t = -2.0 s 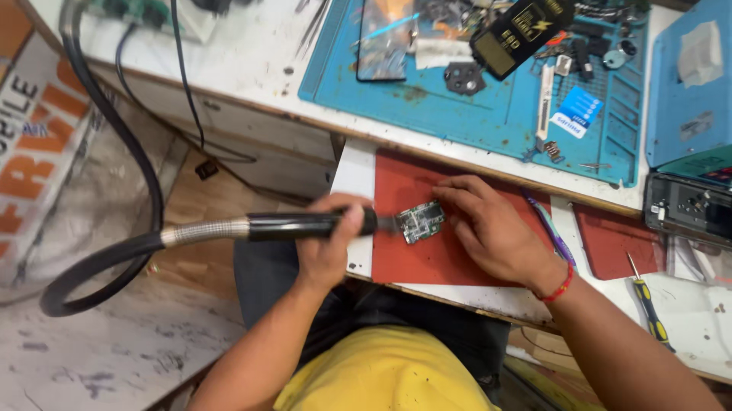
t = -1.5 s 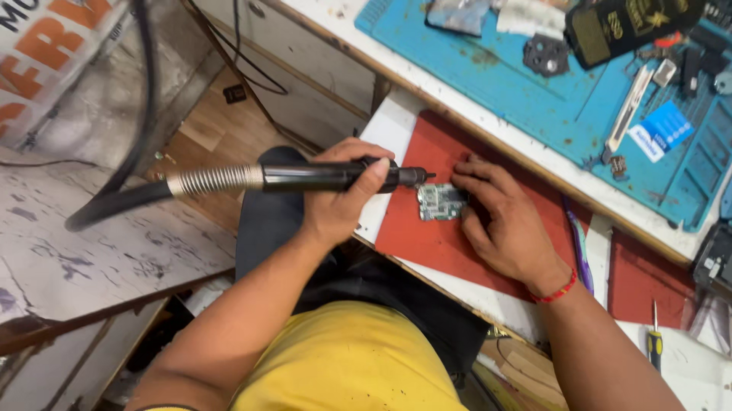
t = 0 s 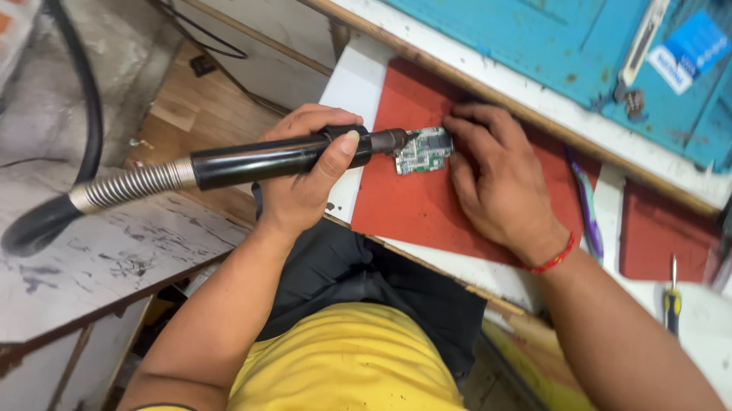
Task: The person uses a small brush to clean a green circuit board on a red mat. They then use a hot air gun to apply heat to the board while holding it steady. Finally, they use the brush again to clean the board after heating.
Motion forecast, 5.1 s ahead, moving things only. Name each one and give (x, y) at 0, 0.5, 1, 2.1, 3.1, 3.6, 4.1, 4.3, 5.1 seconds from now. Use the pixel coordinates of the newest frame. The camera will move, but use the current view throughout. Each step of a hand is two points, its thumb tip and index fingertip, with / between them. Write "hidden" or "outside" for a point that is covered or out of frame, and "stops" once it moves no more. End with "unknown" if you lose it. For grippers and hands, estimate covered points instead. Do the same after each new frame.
black hot air gun: (284, 158) (280, 148) (268, 134) (271, 155) (276, 164) (273, 163) (275, 162) (279, 173) (291, 189)
small green circuit board: (423, 151) (430, 153) (425, 141) (425, 141) (414, 161) (410, 160) (417, 164) stops
left hand: (359, 141)/(356, 124) (345, 133)/(350, 119) (336, 120)/(346, 105) (341, 138)/(349, 127) (341, 148)/(349, 136) (347, 148)/(349, 130) (352, 163)/(355, 138) (358, 166)/(353, 138) (356, 180)/(358, 150)
right hand: (456, 155)/(448, 120) (458, 154)/(452, 117) (445, 260)/(445, 199) (427, 271)/(403, 212) (448, 174)/(439, 131) (445, 174)/(434, 130) (441, 174)/(439, 132) (442, 172)/(439, 133) (450, 171)/(441, 134)

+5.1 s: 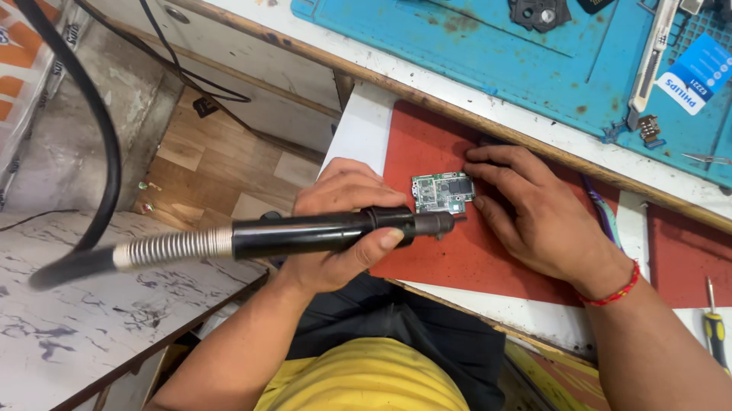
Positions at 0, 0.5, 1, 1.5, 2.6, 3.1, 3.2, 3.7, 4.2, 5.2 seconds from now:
black hot air gun: (325, 232) (308, 215) (314, 204) (328, 227) (313, 212) (331, 224) (331, 221) (318, 213) (303, 217) (309, 223)
small green circuit board: (443, 193) (440, 187) (450, 192) (449, 201) (444, 195) (445, 194) (447, 193) (451, 196) (455, 197) (458, 198)
left hand: (389, 219)/(388, 188) (382, 205)/(378, 175) (392, 205)/(388, 176) (402, 220)/(394, 187) (392, 218)/(390, 186) (405, 223)/(395, 181) (406, 214)/(394, 173) (394, 216)/(389, 182) (376, 225)/(376, 189) (385, 231)/(378, 188)
right hand: (478, 198)/(466, 163) (477, 204)/(465, 165) (485, 203)/(469, 162) (483, 208)/(466, 171) (475, 201)/(465, 164) (477, 199)/(467, 162) (478, 199)/(466, 163) (487, 203)/(474, 167) (467, 224)/(465, 174) (475, 226)/(462, 174)

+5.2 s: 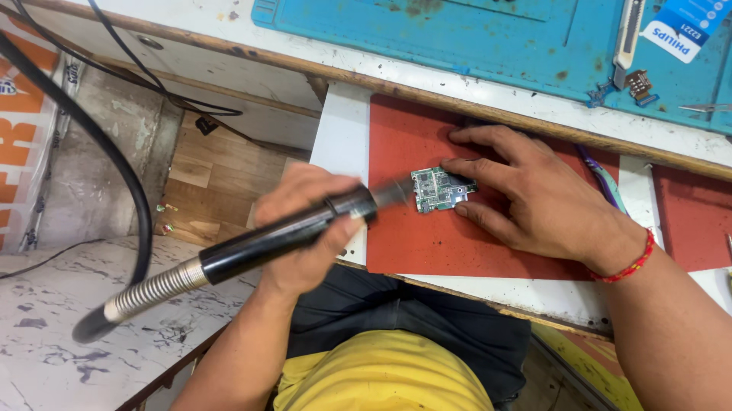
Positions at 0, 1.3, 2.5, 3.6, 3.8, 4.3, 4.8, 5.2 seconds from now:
small green circuit board: (441, 188) (440, 182) (435, 181) (434, 182) (435, 183) (433, 184) (429, 184) (425, 186)
right hand: (466, 213)/(445, 163) (466, 203)/(451, 151) (464, 202)/(448, 150) (470, 192)/(447, 152) (469, 192)/(448, 151) (462, 195)/(450, 151) stops

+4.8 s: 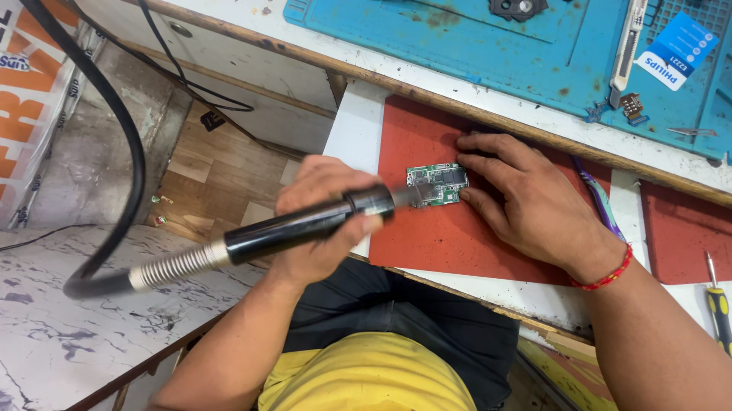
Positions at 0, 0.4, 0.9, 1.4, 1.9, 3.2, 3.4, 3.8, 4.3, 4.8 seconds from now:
black hot air gun: (310, 224) (316, 226) (320, 217) (320, 226) (323, 232) (312, 232) (317, 225) (317, 226) (319, 239) (318, 227)
small green circuit board: (437, 185) (433, 187) (432, 188) (434, 186) (433, 183) (448, 183) stops
left hand: (381, 218)/(370, 179) (387, 226)/(378, 178) (394, 235)/(385, 186) (394, 231)/(382, 181) (392, 230)/(383, 188) (382, 235)/(378, 190) (388, 233)/(379, 184) stops
right hand: (465, 198)/(457, 157) (463, 198)/(456, 160) (462, 200)/(454, 161) (463, 199)/(456, 161) (463, 196)/(458, 156) (465, 217)/(459, 148) (463, 217)/(455, 159) (468, 214)/(456, 161) stops

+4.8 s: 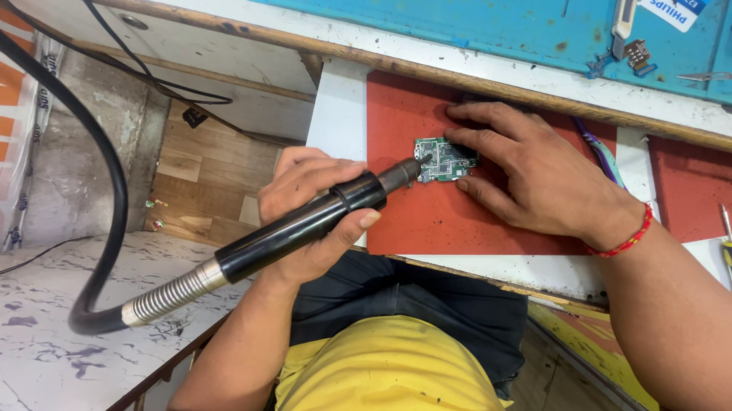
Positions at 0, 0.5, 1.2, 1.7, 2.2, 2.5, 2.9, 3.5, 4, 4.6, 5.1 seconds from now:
black hot air gun: (303, 226) (298, 225) (309, 233) (312, 228) (310, 220) (301, 231) (300, 226) (289, 222) (328, 151) (300, 228) (302, 233)
small green circuit board: (445, 159) (445, 158) (437, 164) (427, 177) (426, 179) (423, 175) (429, 170) (431, 175) (437, 168) (426, 178) (426, 178)
left hand: (382, 228)/(367, 177) (374, 235)/(366, 182) (387, 236)/(373, 180) (387, 227)/(371, 173) (390, 230)/(374, 176) (377, 229)/(365, 178) (375, 221)/(360, 176) (364, 219)/(357, 189) (379, 217)/(367, 177) (375, 223)/(359, 176) (375, 234)/(370, 206)
right hand: (468, 186)/(451, 132) (469, 185)/(448, 133) (463, 189)/(448, 131) (466, 183)/(444, 144) (463, 182)/(452, 142) (463, 182)/(452, 140) (468, 176)/(461, 138) (466, 189)/(456, 134) (467, 192)/(456, 137) (549, 251)/(553, 204) (515, 203)/(516, 131)

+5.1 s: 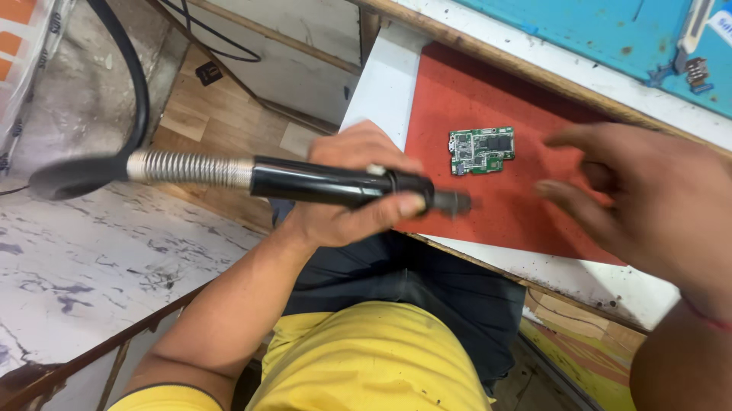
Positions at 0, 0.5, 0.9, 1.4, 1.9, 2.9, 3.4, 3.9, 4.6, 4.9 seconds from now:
black hot air gun: (341, 186) (343, 185) (338, 187) (338, 189) (329, 177) (321, 164) (323, 158) (332, 163) (336, 173) (323, 159)
left hand: (417, 198)/(412, 173) (422, 184)/(407, 144) (414, 188)/(406, 151) (416, 190)/(405, 154) (411, 175)/(393, 137) (399, 165)/(388, 132) (406, 160)/(393, 126) (417, 176)/(400, 135) (418, 176)/(396, 127) (401, 162)/(388, 122)
right hand: (546, 198)/(560, 128) (497, 178)/(500, 127) (503, 175)/(503, 127) stops

